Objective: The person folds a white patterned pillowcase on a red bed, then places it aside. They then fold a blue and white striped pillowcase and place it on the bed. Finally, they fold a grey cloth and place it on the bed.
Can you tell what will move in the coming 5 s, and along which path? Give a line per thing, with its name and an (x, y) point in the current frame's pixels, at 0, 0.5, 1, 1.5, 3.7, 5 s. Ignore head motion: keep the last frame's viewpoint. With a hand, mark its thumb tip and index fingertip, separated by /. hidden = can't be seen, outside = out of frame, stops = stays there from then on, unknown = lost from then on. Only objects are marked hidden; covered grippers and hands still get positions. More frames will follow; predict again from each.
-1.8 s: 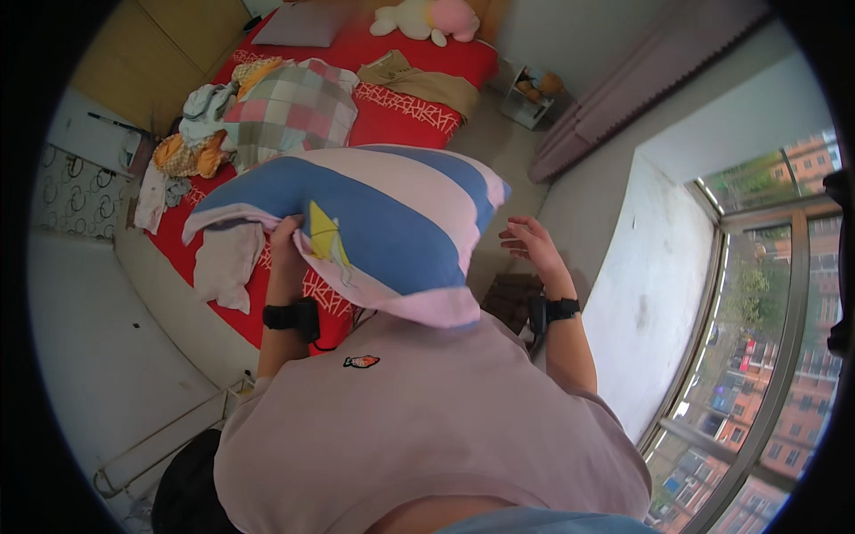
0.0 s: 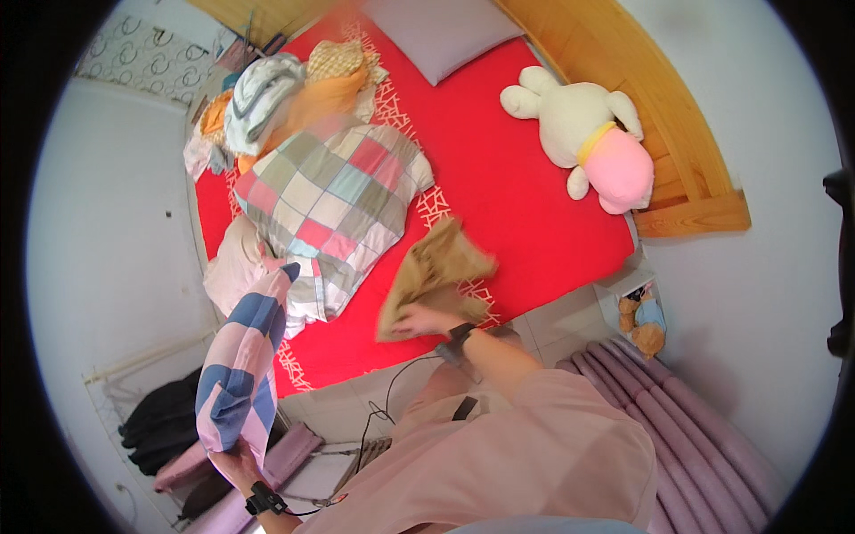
blue and pink striped pillow: (243, 367) (224, 304) (176, 160) (298, 98) stops
plush rabbit toy: (588, 136) (587, 138) (526, 170) (399, 259) (399, 259) (444, 245)
khaki T-shirt: (434, 274) (330, 327) (330, 327) (330, 327) (330, 327) (343, 325)
left hand: (206, 432)/(205, 421) (176, 395)/(174, 380) (113, 229)/(107, 218) (439, 124)/(434, 111) (596, 212)/(596, 188) (371, 331)/(357, 334)
right hand: (401, 331)/(400, 323) (584, 179)/(610, 160) (558, 200)/(576, 171) (583, 253)/(591, 245) (626, 251)/(643, 255) (459, 252)/(475, 216)

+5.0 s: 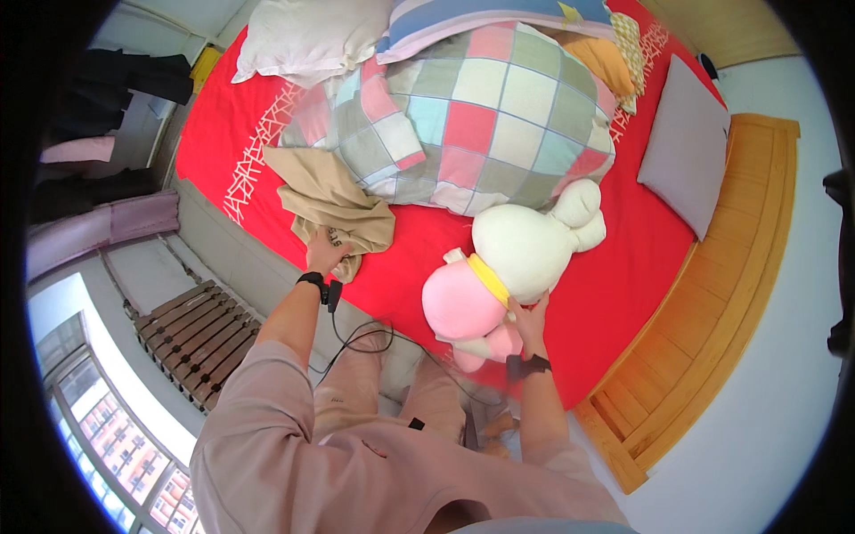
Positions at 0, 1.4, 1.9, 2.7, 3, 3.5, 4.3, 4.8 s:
blue and pink striped pillow: (488, 16) outside outside (556, 293) (510, 275) (578, 308) (609, 303) (609, 303)
left hand: (349, 242)/(332, 225) (416, 13)/outside outside (483, 288)/(502, 275) (430, 201)/(422, 170) (602, 212)/(614, 192) (337, 323)/(332, 309) (209, 372)/(222, 374)
right hand: (509, 296)/(545, 284) (491, 282)/(516, 257) (490, 272)/(515, 251) (593, 363)/(581, 353) (550, 356)/(549, 348) (549, 404)/(557, 393) (490, 407)/(488, 412) (454, 316)/(455, 323)

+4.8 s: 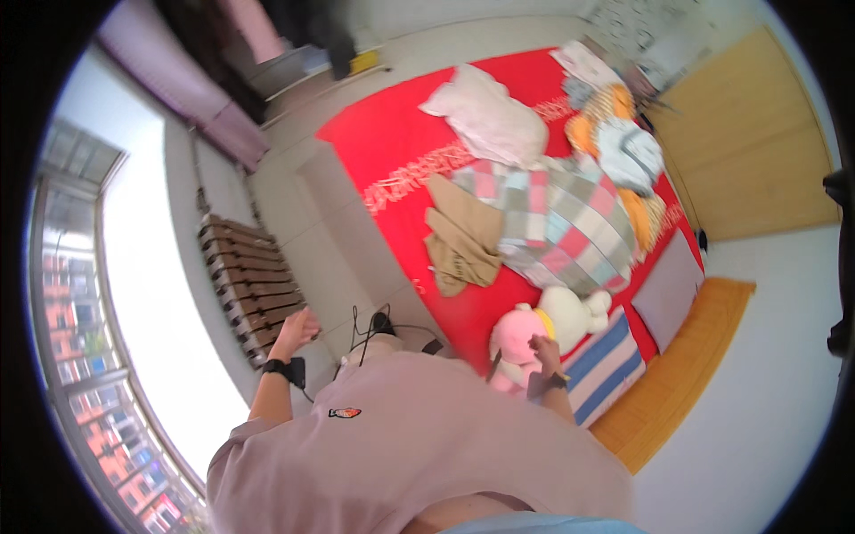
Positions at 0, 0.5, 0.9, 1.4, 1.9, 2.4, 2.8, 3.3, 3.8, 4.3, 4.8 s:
plush rabbit toy: (545, 328) (545, 328) (545, 328) (545, 328) (545, 328) (545, 328) (545, 328) (545, 328) (545, 328) (552, 333) (552, 251)
off-white pillow: (489, 117) (489, 117) (489, 117) (485, 112) (422, 94) (339, 209) (399, 335) (665, 425) (619, 402) (613, 377) (613, 377)
left hand: (307, 306)/(314, 315) (280, 171)/(283, 174) (243, 126)/(245, 130) (239, 110)/(240, 112) (339, 79)/(338, 90) (367, 183)/(371, 199) (448, 285)/(466, 286) (702, 382)/(704, 370) (570, 386)/(569, 371) (521, 343)/(516, 328) (514, 252)/(515, 227)
right hand: (534, 336)/(529, 342) (469, 213)/(466, 218) (418, 145)/(419, 153) (458, 115)/(455, 120) (384, 129)/(393, 132) (339, 266)/(352, 264) (407, 438)/(415, 429) (670, 497)/(670, 490) (576, 451)/(573, 454) (485, 448)/(482, 450) (527, 391)/(526, 389)

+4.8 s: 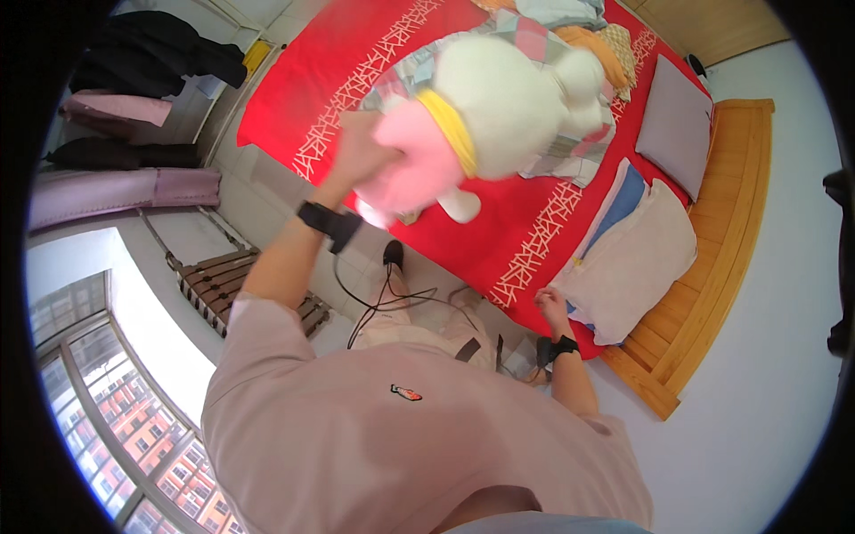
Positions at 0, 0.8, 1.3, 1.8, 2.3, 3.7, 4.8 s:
plush rabbit toy: (461, 127) (281, 53) stops
khaki T-shirt: (401, 160) (398, 161) (357, 141) (123, 192) (91, 142) (186, 22) hidden
left hand: (401, 152)/(393, 124) (386, 183)/(388, 154) (372, 160)/(370, 157) (106, 175)/(104, 166) (68, 165)/(67, 159) (166, 7)/(168, 5) unknown
right hand: (539, 294)/(538, 292) (477, 346)/(478, 342) (447, 246)/(458, 230) (212, 117)/(210, 106) (165, 16)/(159, 14) outside unknown

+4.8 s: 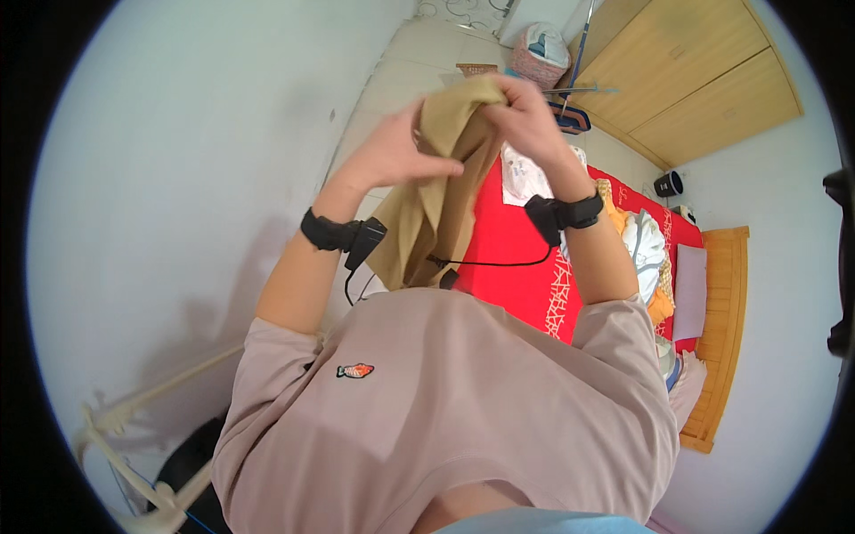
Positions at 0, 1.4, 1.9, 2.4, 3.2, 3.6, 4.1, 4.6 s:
khaki T-shirt: (434, 187) outside outside outside outside outside outside (643, 9)
left hand: (443, 152)/(445, 118) outside outside outside outside outside outside outside
right hand: (481, 109)/(465, 93) outside outside outside outside outside outside outside

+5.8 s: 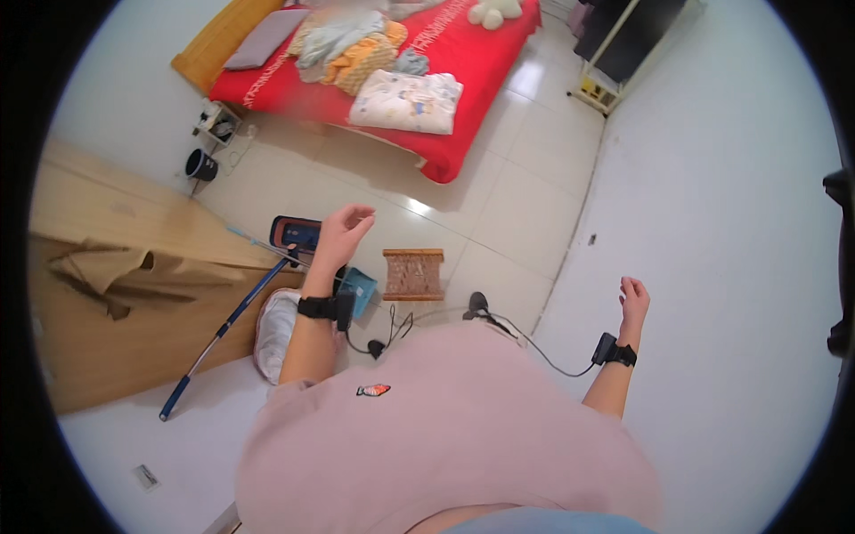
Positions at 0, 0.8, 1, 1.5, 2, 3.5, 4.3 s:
grey cloth: (412, 63) (412, 63) (412, 63) (412, 63) (401, 41) (292, 30) (302, 5)
left hand: (371, 220)/(371, 212) (396, 174)/(394, 175) (371, 128)/(369, 130) (343, 186)/(345, 188) (325, 174)/(328, 179) (294, 28)/(284, 10) (231, 23)/(233, 27)
right hand: (625, 278)/(622, 278) (583, 145)/(585, 149) (537, 92)/(539, 96) (408, 65)/(409, 71) (418, 26)/(414, 25) (294, 5)/(292, 1) outside

